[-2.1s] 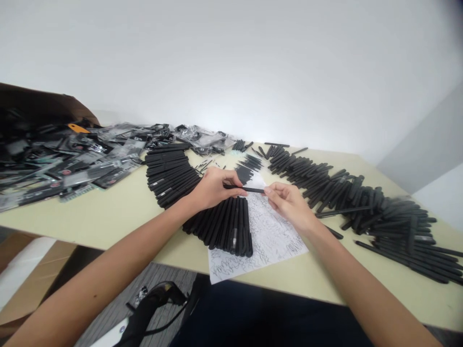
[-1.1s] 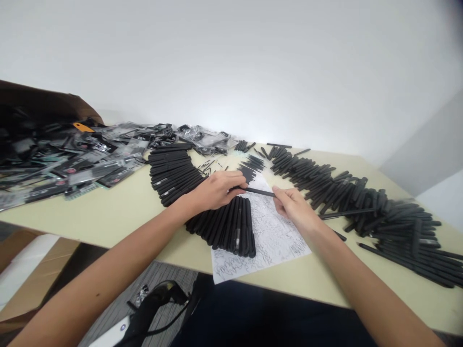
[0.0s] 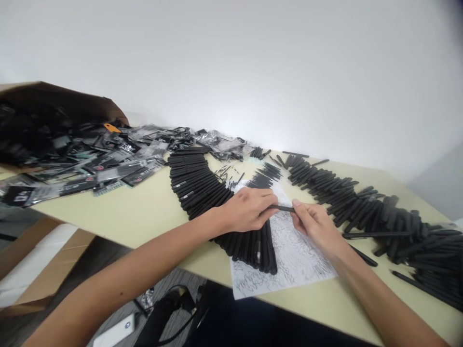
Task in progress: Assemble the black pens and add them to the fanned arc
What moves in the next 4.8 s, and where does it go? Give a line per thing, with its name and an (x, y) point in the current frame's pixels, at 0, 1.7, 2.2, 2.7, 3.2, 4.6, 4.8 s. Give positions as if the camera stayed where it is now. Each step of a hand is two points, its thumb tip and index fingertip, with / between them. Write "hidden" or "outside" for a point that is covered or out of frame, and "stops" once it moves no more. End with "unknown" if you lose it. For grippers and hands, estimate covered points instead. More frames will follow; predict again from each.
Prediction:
black pen: (361, 254) (350, 232) (310, 215) (280, 187) (275, 202) (281, 205) (280, 205)
left hand: (278, 211)/(275, 210) (233, 178)/(235, 174) (316, 208)/(309, 209) (292, 195)/(284, 190) (283, 207)/(273, 204) (282, 208)/(284, 205) (281, 203)/(279, 205)
right hand: (293, 200)/(303, 230) (373, 244)/(374, 242) (313, 187)/(308, 186) (289, 203)/(281, 206) (287, 211)/(277, 204) (285, 212)/(278, 206) (286, 210)/(279, 212)

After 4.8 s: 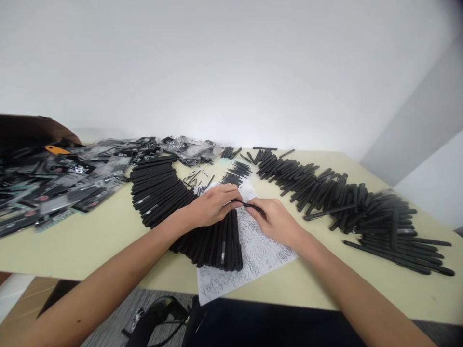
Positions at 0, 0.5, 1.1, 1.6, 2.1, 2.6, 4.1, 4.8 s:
black pen: (245, 204) (243, 205) (238, 208) (239, 209) (240, 209) (239, 206) (235, 205) (236, 203)
left hand: (241, 203)/(242, 205) (242, 203)/(237, 209) (238, 208)/(228, 215) (239, 210)/(236, 209) (241, 214)/(238, 208) (243, 206)/(233, 210) (242, 210)/(237, 206) (242, 211)/(241, 201)

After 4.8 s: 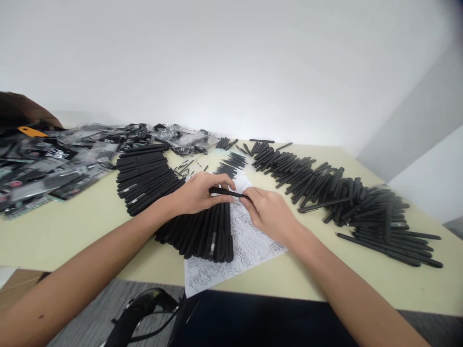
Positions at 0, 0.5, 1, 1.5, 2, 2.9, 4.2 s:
black pen: (229, 193) (227, 191) (221, 176) (222, 184) (221, 196) (209, 184) (191, 162)
thin ink refill: hidden hidden (248, 181) (245, 187) (241, 197) (240, 186) (243, 185)
black pen tip section: hidden hidden (272, 194) (269, 195) (261, 203) (274, 195) (272, 194)
left hand: (234, 201)/(234, 191) (231, 188)/(218, 201) (226, 182)/(226, 182) (229, 193)/(228, 188) (235, 203)/(234, 200) (224, 186)/(218, 190) (202, 167)/(203, 167)
right hand: (243, 199)/(245, 203) (244, 195)/(243, 196) (259, 186)/(255, 191) (255, 190)/(250, 194) (247, 199)/(239, 200) (259, 187)/(254, 193) (260, 190)/(256, 195)

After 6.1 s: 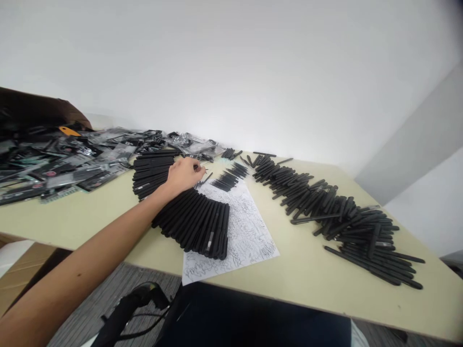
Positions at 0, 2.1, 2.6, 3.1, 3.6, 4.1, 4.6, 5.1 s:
black pen: (196, 168) (206, 177) (207, 183) (208, 180) (208, 188) (208, 178) (212, 178) (215, 185)
thin ink refill: hidden hidden hidden (229, 200) (228, 203) (228, 201) (245, 182) (245, 188)
black pen tip section: hidden (282, 298) (253, 203) hidden hidden hidden (267, 192) (268, 194)
left hand: (204, 170)/(198, 175) (211, 178)/(211, 178) (210, 182)/(210, 184) (212, 180)/(210, 189) (216, 194)/(213, 193) (210, 178)/(210, 189) (210, 177)/(217, 183) (225, 188)/(227, 186)

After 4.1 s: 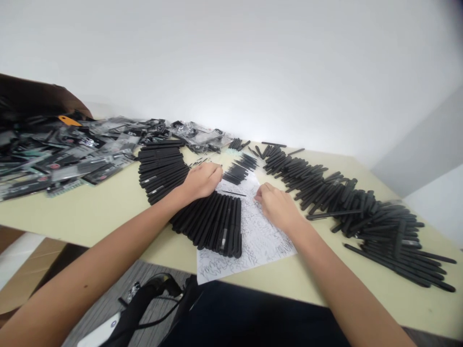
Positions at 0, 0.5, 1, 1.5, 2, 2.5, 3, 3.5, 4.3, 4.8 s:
black pen: (217, 171) (221, 171) (225, 178) (227, 180) (228, 183) (231, 187) (228, 184) (228, 184) (229, 188) (237, 194)
thin ink refill: (239, 195) (258, 175) (257, 182) (257, 182) (252, 187) (248, 190) (251, 182) (247, 184) hidden hidden
black pen tip section: hidden (283, 187) (283, 188) (282, 187) (278, 191) (274, 194) hidden hidden (267, 191) (262, 200)
left hand: (219, 171)/(219, 183) (220, 170)/(227, 176) (236, 182)/(238, 179) (236, 184)/(239, 181) (235, 189)/(244, 184) (243, 193)/(247, 189) (241, 186)/(240, 187) (241, 186)/(235, 190) (240, 191)/(238, 192) (244, 201)/(250, 192)
right hand: (259, 197)/(261, 198) (272, 181)/(264, 179) (274, 183)/(267, 186) (275, 183)/(268, 186) (268, 189)/(264, 191) (260, 188)/(258, 195) (268, 181)/(262, 184) (259, 186)/(255, 183) (257, 192)/(255, 190) (252, 200)/(247, 204)

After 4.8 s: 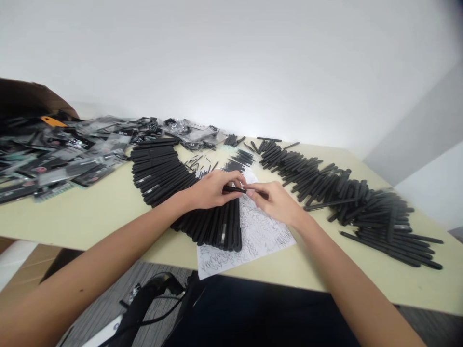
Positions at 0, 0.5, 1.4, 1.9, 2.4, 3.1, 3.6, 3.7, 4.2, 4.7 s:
black pen: (234, 189) (234, 186) (237, 175) (237, 173) (238, 176) (237, 175) (236, 174) (238, 177) (236, 175) (239, 178)
left hand: (241, 195)/(247, 186) (241, 192)/(244, 189) (238, 179)/(236, 176) (238, 178)/(235, 173) (238, 180)/(236, 176) (238, 180)/(234, 174) (240, 181)/(233, 173) (241, 182)/(234, 175) (240, 181)/(234, 174) (238, 183)/(237, 179)
right hand: (249, 194)/(244, 198) (251, 191)/(254, 203) (255, 181)/(256, 178) (258, 175)/(258, 179) (259, 176)/(260, 187) (257, 175)/(258, 180) (258, 175)/(258, 189) (262, 169)/(261, 197) (260, 172)/(261, 195) (259, 173)/(264, 199)

